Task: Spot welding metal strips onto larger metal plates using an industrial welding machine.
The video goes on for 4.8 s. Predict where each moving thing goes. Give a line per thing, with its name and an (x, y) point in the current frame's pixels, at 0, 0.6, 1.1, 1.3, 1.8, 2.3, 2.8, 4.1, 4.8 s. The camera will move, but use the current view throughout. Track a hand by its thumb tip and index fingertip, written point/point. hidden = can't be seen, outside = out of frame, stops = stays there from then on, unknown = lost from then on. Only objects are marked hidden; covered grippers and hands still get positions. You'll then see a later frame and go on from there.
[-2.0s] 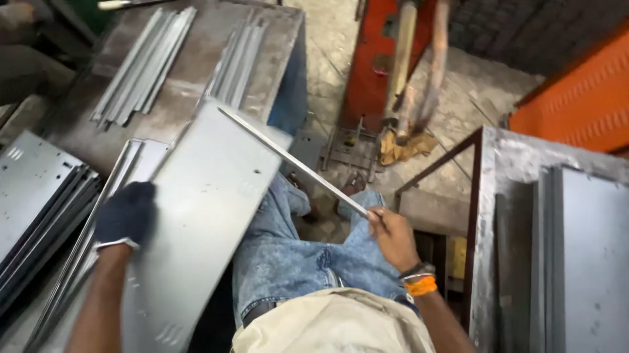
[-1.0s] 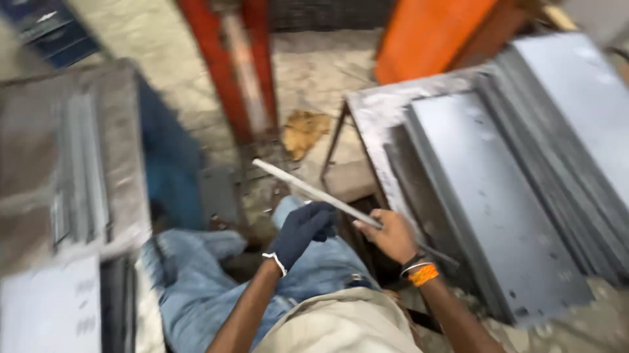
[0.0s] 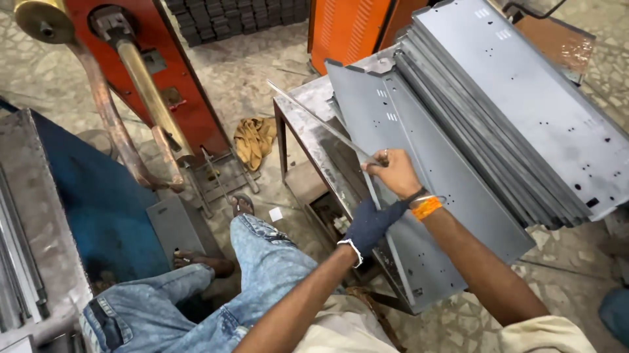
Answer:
grey vented metal plate: (408, 186) (249, 172) (159, 200) (162, 206) (150, 186) (154, 185) (154, 182) (91, 168) (125, 180)
long thin metal bar: (354, 147) (325, 121) (261, 119) (307, 114) (180, 126) (162, 108) (157, 109) (202, 105) (182, 100)
left hand: (403, 205)/(396, 204) (239, 216)/(239, 191) (131, 249)/(134, 226) (85, 232)/(68, 211) (68, 216)/(25, 163) (12, 185)/(10, 178) (4, 181)/(0, 174) (51, 262)/(50, 264) (50, 274)/(65, 270)
right hand: (365, 166)/(375, 168) (333, 151)/(327, 150) (283, 144)/(275, 149) (317, 116)/(316, 108) (191, 129)/(203, 114) (181, 97)/(198, 92) (184, 101)/(184, 95) (211, 110)/(217, 101) (191, 102)/(198, 94)

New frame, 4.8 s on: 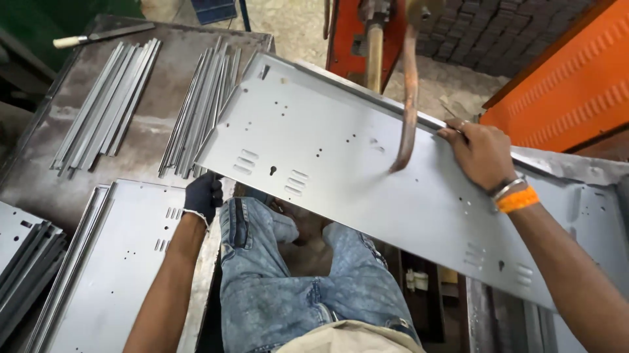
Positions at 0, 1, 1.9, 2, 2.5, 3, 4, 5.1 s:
grey vented metal plate: (388, 176) (392, 179) (389, 188) (401, 192) (396, 192) (396, 185) (391, 189) (390, 220)
long thin metal bar: (432, 123) (427, 120) (411, 121) (428, 127) (424, 126) (415, 121) (420, 123) (420, 149)
narrow metal strip: hidden (228, 142) (388, 155) (415, 136) (417, 132) (404, 126) (413, 129) (414, 153)
left hand: (214, 174)/(223, 178) (85, 195)/(95, 181) (282, 143)/(278, 131) (306, 132)/(304, 115) (307, 116)/(289, 119) (268, 108)/(269, 101) (282, 116)/(288, 104) (279, 146)/(279, 136)
right hand: (443, 131)/(447, 125) (441, 128)/(444, 124) (435, 131)/(438, 124) (438, 131)/(438, 124) (440, 134)/(440, 122) (438, 131)/(444, 126) (437, 131)/(440, 125) (451, 153)/(461, 153)

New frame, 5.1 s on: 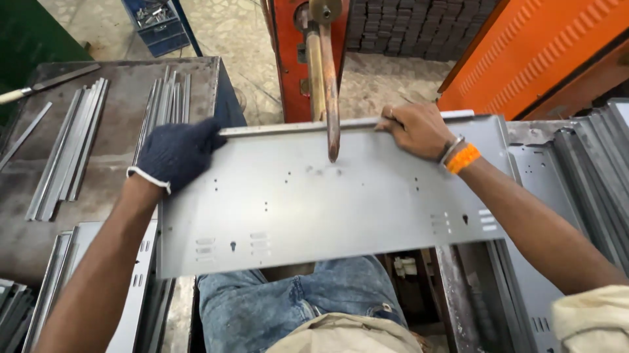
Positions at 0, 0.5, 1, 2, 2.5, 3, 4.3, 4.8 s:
grey vented metal plate: (334, 194) (341, 222) (363, 216) (427, 223) (427, 220) (297, 231) (260, 236) (206, 254)
long thin metal bar: (349, 124) (355, 151) (376, 145) (443, 155) (441, 152) (302, 157) (275, 162) (218, 172)
narrow metal strip: (344, 128) (350, 156) (371, 150) (438, 159) (436, 156) (299, 162) (270, 166) (212, 178)
left hand: (217, 143)/(216, 134) (218, 171)/(219, 160) (249, 162)/(243, 155) (297, 136)/(292, 101) (297, 149)/(298, 108) (181, 182)/(170, 166) (306, 169)/(284, 169) (253, 178)/(226, 182)
right hand: (378, 123)/(389, 122) (388, 152)/(393, 147) (402, 149)/(412, 142) (466, 160)/(489, 160) (472, 160)/(488, 150) (381, 156)/(386, 147) (353, 162)/(365, 158) (351, 159)/(363, 157)

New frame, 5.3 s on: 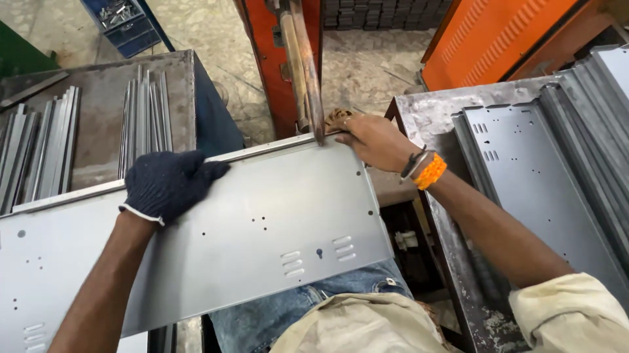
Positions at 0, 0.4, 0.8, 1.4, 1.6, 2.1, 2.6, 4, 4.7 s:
grey vented metal plate: (187, 245) (186, 244) (220, 246) (238, 243) (207, 228) (195, 221) (234, 252) (173, 317) (146, 257)
long thin metal bar: (201, 162) (191, 171) (224, 175) (252, 164) (214, 149) (202, 158) (240, 185) (338, 207) (177, 249)
narrow metal strip: (197, 168) (186, 176) (220, 180) (248, 170) (211, 155) (197, 159) (235, 192) (133, 283) outside
left hand: (224, 170)/(206, 171) (224, 176)/(202, 179) (249, 181)/(224, 186) (273, 172)/(251, 176) (244, 151)/(226, 152) (227, 159)/(209, 162) (261, 192)/(240, 197) (173, 247)/(163, 243) (86, 277)/(87, 260)
right hand: (337, 140)/(329, 126) (341, 142)/(340, 137) (359, 148)/(370, 148) (386, 148)/(384, 144) (364, 124)/(362, 123) (341, 129)/(342, 125) (368, 161)/(367, 159) (413, 237)/(416, 236) (266, 260)/(273, 256)

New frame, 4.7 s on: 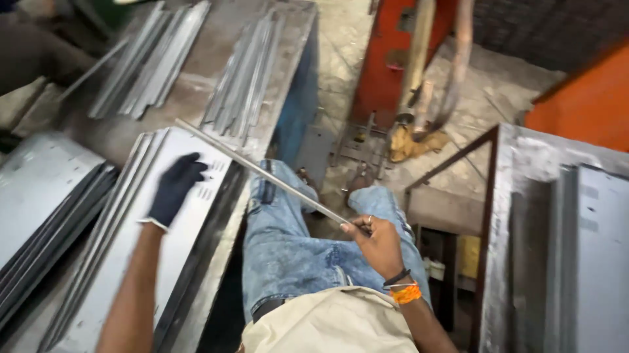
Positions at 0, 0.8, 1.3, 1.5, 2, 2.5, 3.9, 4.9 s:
grey vented metal plate: (602, 265) (602, 265) outside outside outside outside outside (581, 221)
long thin metal bar: (275, 181) (608, 278) (578, 278) (584, 290) outside (615, 279) outside (614, 162)
left hand: (198, 171)/(201, 158) (487, 267)/(485, 265) (527, 294)/(521, 296) (536, 318)/(531, 318) (561, 312)/(554, 310) (578, 335)/(622, 310) outside/(628, 288) (455, 227)/(474, 195)
right hand: (344, 227)/(349, 227) (589, 280)/(604, 295) (568, 285)/(577, 282) (563, 278)/(575, 283) outside (606, 281)/(622, 289) outside (601, 204)/(578, 194)

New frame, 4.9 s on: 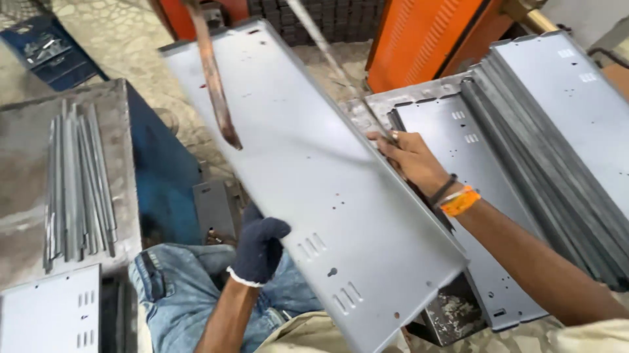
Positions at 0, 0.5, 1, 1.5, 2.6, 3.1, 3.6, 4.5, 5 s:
grey vented metal plate: (314, 186) (238, 164) (229, 157) (239, 167) (255, 153) (257, 153) (254, 153) (257, 153) (261, 154)
long thin metal bar: (369, 108) (372, 97) (332, 117) (248, 101) (268, 93) (273, 95) (266, 95) (258, 83) (256, 87)
narrow metal strip: hidden hidden hidden hidden hidden hidden hidden (42, 166) (210, 134)
left hand: (281, 229)/(288, 190) (296, 226)/(293, 202) (278, 206)/(278, 191) (89, 191)/(51, 149) (69, 193)/(70, 193) (133, 203)/(124, 202) (137, 207)/(136, 203) outside (79, 178)/(67, 174)
right hand: (379, 143)/(367, 142) (369, 111)/(377, 104) (333, 124)/(340, 115) (257, 101)/(263, 88) (275, 96)/(281, 91) (279, 100)/(287, 94) (273, 97)/(279, 91) (257, 80)/(262, 76) (261, 85)/(263, 81)

